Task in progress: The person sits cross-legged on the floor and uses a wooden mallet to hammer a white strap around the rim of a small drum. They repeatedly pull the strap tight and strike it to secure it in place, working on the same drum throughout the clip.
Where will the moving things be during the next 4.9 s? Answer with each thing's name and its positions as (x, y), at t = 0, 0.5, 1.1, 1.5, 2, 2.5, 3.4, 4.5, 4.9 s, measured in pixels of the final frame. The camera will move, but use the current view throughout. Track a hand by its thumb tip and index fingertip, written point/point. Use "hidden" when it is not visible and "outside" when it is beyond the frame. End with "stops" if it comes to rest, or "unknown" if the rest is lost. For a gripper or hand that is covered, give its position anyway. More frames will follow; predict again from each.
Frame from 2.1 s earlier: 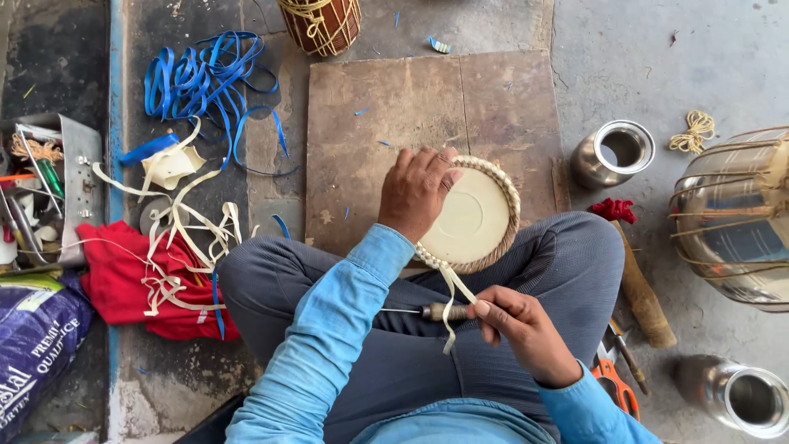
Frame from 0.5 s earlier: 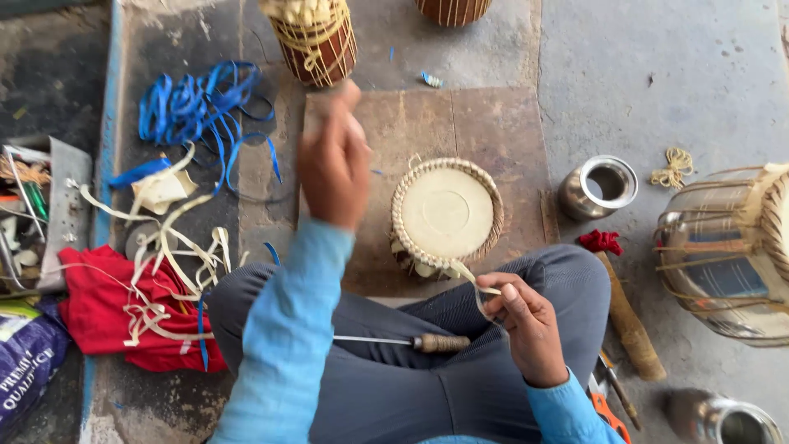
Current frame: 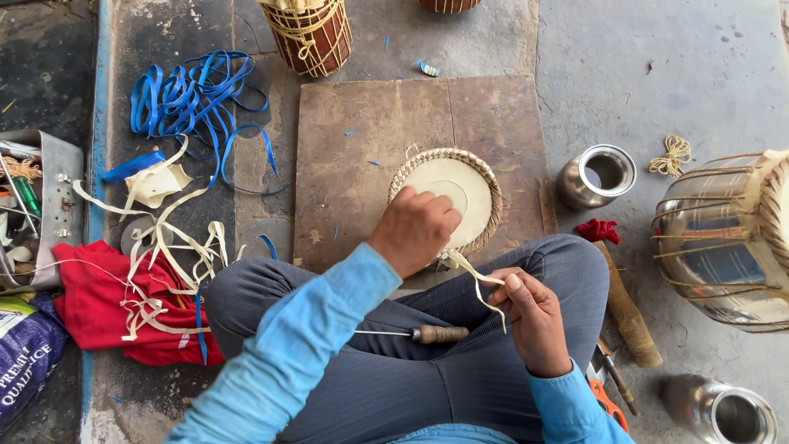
small maroon drum with braided rim: (449, 207) (449, 207) (449, 207) (449, 207) (449, 207) (449, 207) (449, 207) (426, 182) (415, 224)
white rawhide lacing strap: (478, 277) (475, 276) (478, 277) (474, 276) (477, 277) (480, 278) (476, 284) (408, 135) (406, 148)
left hand: (445, 221)/(442, 227) (283, 153)/(275, 153) (445, 212)/(441, 221) (386, 154)/(389, 154) (318, 190)/(314, 181) (305, 188)/(301, 167) (422, 266)/(427, 239) (429, 173)/(412, 181) (419, 173)/(406, 184)
right hand: (515, 278)/(493, 279) (513, 284)/(492, 292) (519, 294)/(503, 308) (526, 296)/(506, 303) (546, 289)/(523, 289) (549, 294)/(525, 294) (535, 273)/(525, 262) (500, 194)/(499, 198) (465, 226)/(459, 238)

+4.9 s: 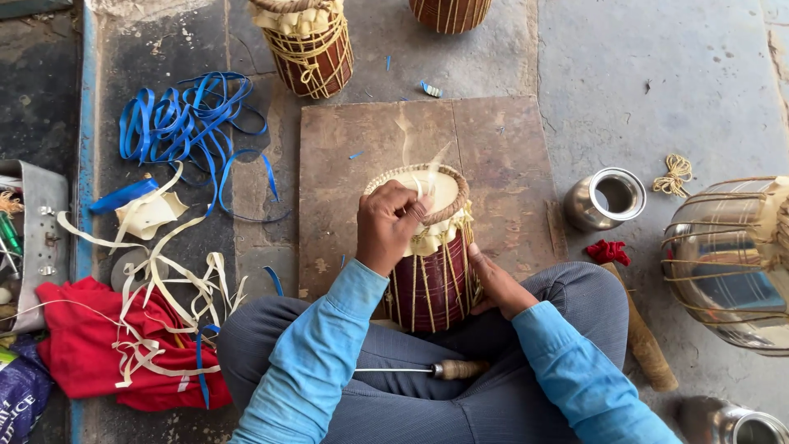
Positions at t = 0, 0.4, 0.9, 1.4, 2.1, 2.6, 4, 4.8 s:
metal awl with wooden handle: (429, 370) (422, 371) (534, 294) (510, 296) (507, 286) (511, 285) (511, 305) (478, 308)
white rawhide lacing strap: (420, 176) (397, 161) (452, 168) (432, 150) stops
left hand: (432, 200)/(418, 212) (398, 167)/(406, 166) (454, 204)/(439, 198) (452, 212)/(433, 189) (455, 214)/(431, 189) (460, 219)/(432, 191) (469, 232)/(437, 207) (471, 222)/(435, 207)
right hand: (473, 247)/(464, 256) (452, 389)/(439, 358) (543, 327)/(530, 294) (527, 334)/(524, 289) (526, 327)/(522, 285) (530, 319)/(524, 278) (544, 333)/(523, 310) (486, 328)/(469, 293)

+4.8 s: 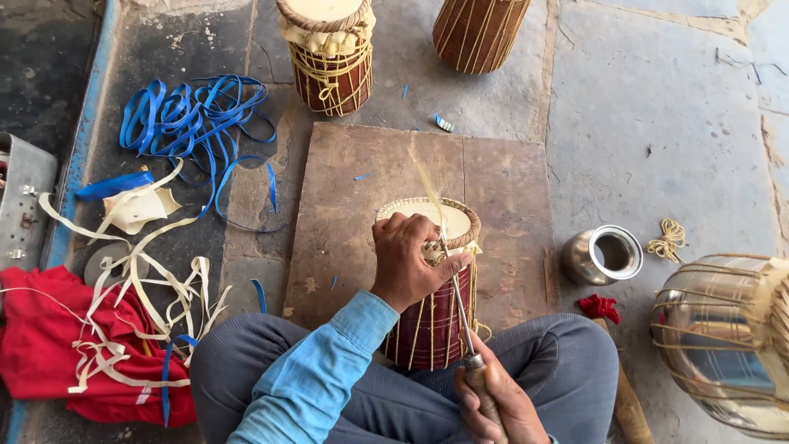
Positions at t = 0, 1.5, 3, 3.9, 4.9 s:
small maroon drum with braided rim: (428, 284) (438, 290) (439, 283) (442, 302) (441, 286)
metal awl with wooden handle: (470, 348) (465, 364) (457, 361) (406, 426) (432, 419)
white rawhide lacing strap: (428, 185) (471, 286) (473, 275) hidden (502, 297)
left hand: (471, 260)/(436, 240) (450, 251)/(445, 241) (471, 258)/(459, 259) (456, 290)/(452, 279) (460, 291)/(459, 267)
right hand: (475, 368)/(460, 330) (483, 295)/(469, 277) (453, 370)/(440, 351) (427, 433)/(419, 415) (480, 316)/(469, 322)

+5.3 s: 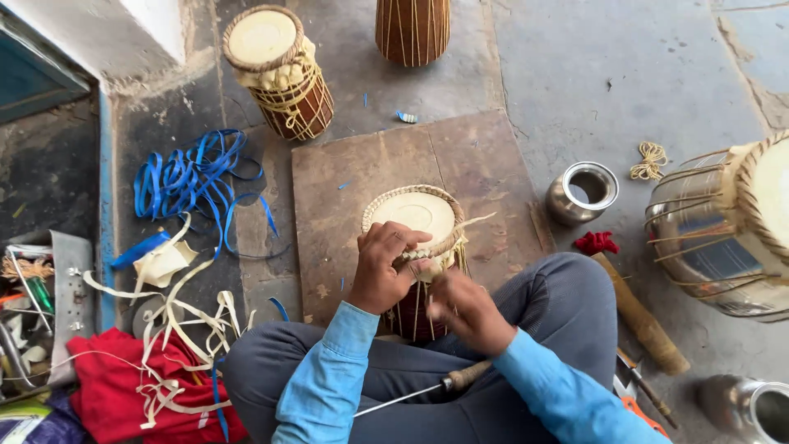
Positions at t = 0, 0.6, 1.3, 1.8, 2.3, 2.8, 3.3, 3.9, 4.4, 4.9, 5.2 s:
metal awl with wooden handle: (439, 386) (474, 364) (540, 330) (530, 304) (527, 293) (518, 312) (483, 317) (459, 325) stops
white rawhide lacing strap: (444, 253) (433, 312) (433, 312) (433, 312) hidden hidden hidden (444, 277) (431, 266) (430, 253) (435, 258)
left hand: (431, 263)/(430, 238) (434, 239)/(422, 243) (449, 269)/(437, 250) (450, 268)/(443, 251) (448, 260)/(441, 242) (442, 262)/(437, 245) (435, 257)/(428, 243) (435, 258)/(435, 250) (422, 253)/(425, 244) (445, 259)/(430, 244) (441, 247)/(425, 249)
right hand: (432, 311)/(443, 306) (488, 377)/(470, 354) (571, 381)/(564, 330) (599, 372)/(564, 307) (582, 342)/(549, 286) (558, 342)/(534, 303) (518, 337)/(489, 311) (470, 297)/(471, 291) (447, 280)/(440, 275) (444, 260)/(445, 252) (449, 263)/(455, 263)

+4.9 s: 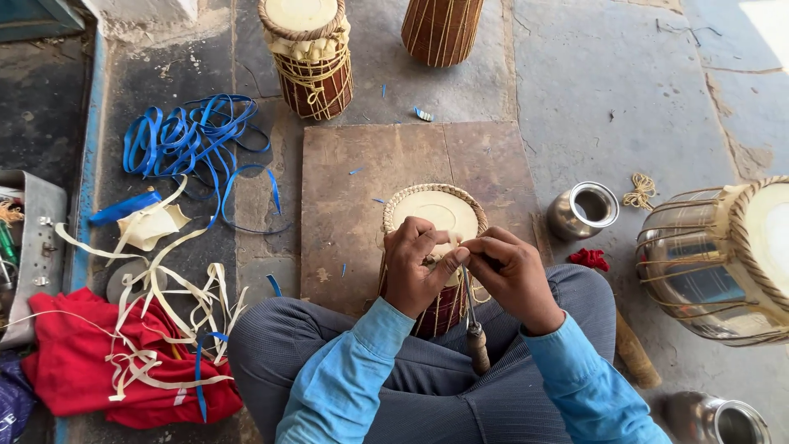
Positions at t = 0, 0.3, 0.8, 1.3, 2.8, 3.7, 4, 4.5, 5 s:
small maroon drum with braided rim: (435, 257) (433, 255) (432, 254) (431, 251) (431, 270) (425, 245) (428, 249) (427, 261) (421, 268)
metal awl with wooden handle: (473, 323) (473, 323) (473, 323) (473, 323) (427, 396) (428, 384) stops
white rawhide lacing strap: (454, 247) (455, 253) (458, 255) (461, 253) (450, 312) (452, 294) (456, 294) (463, 291) (478, 317)
left hand: (467, 254)/(450, 239) (461, 242)/(443, 243) (451, 230)/(439, 229) (455, 230)/(442, 232) (443, 287)/(437, 283) (444, 287)/(437, 256) (444, 290)/(443, 255) (442, 297)/(443, 260) (423, 269)/(412, 240)
right hand: (462, 256)/(462, 249) (464, 259)/(467, 261) (489, 267)/(484, 268) (483, 254)/(479, 245) (442, 401)/(439, 382) (460, 304)/(462, 307) (448, 307)/(452, 311) (436, 315)/(450, 318) (441, 401)/(436, 382)

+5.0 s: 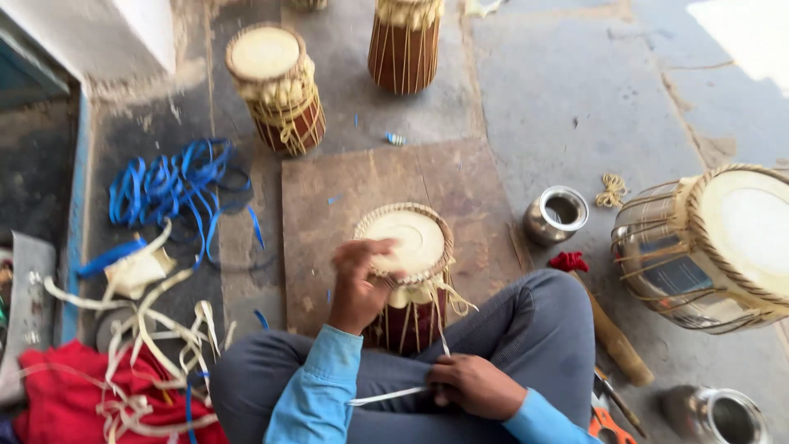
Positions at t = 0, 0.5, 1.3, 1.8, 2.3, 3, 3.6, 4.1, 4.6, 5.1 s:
small maroon drum with braided rim: (406, 274) (413, 262) (407, 256) (414, 277) (403, 257) (394, 249) (385, 239) stops
metal awl with wooden handle: (425, 390) (600, 274) (433, 253) (568, 259) (582, 219) (538, 202) (427, 217) (382, 198) (371, 194) (403, 235)
left hand: (408, 275)/(394, 248) (390, 240)/(380, 212) (383, 246)/(370, 211) (383, 255)/(395, 226) (364, 247)/(366, 213) (396, 269)/(397, 248) (387, 259)/(390, 238) (387, 259)/(388, 237) (382, 253)/(382, 240) (383, 250)/(382, 244)
right hand: (438, 400)/(432, 383) (576, 258)/(545, 280) (415, 250)/(423, 257) (566, 285)/(586, 249) (587, 224)/(600, 213) (520, 165)/(520, 167) (420, 140)/(414, 149) (378, 110)/(367, 127) (352, 125)/(355, 137) (372, 135)/(366, 140)

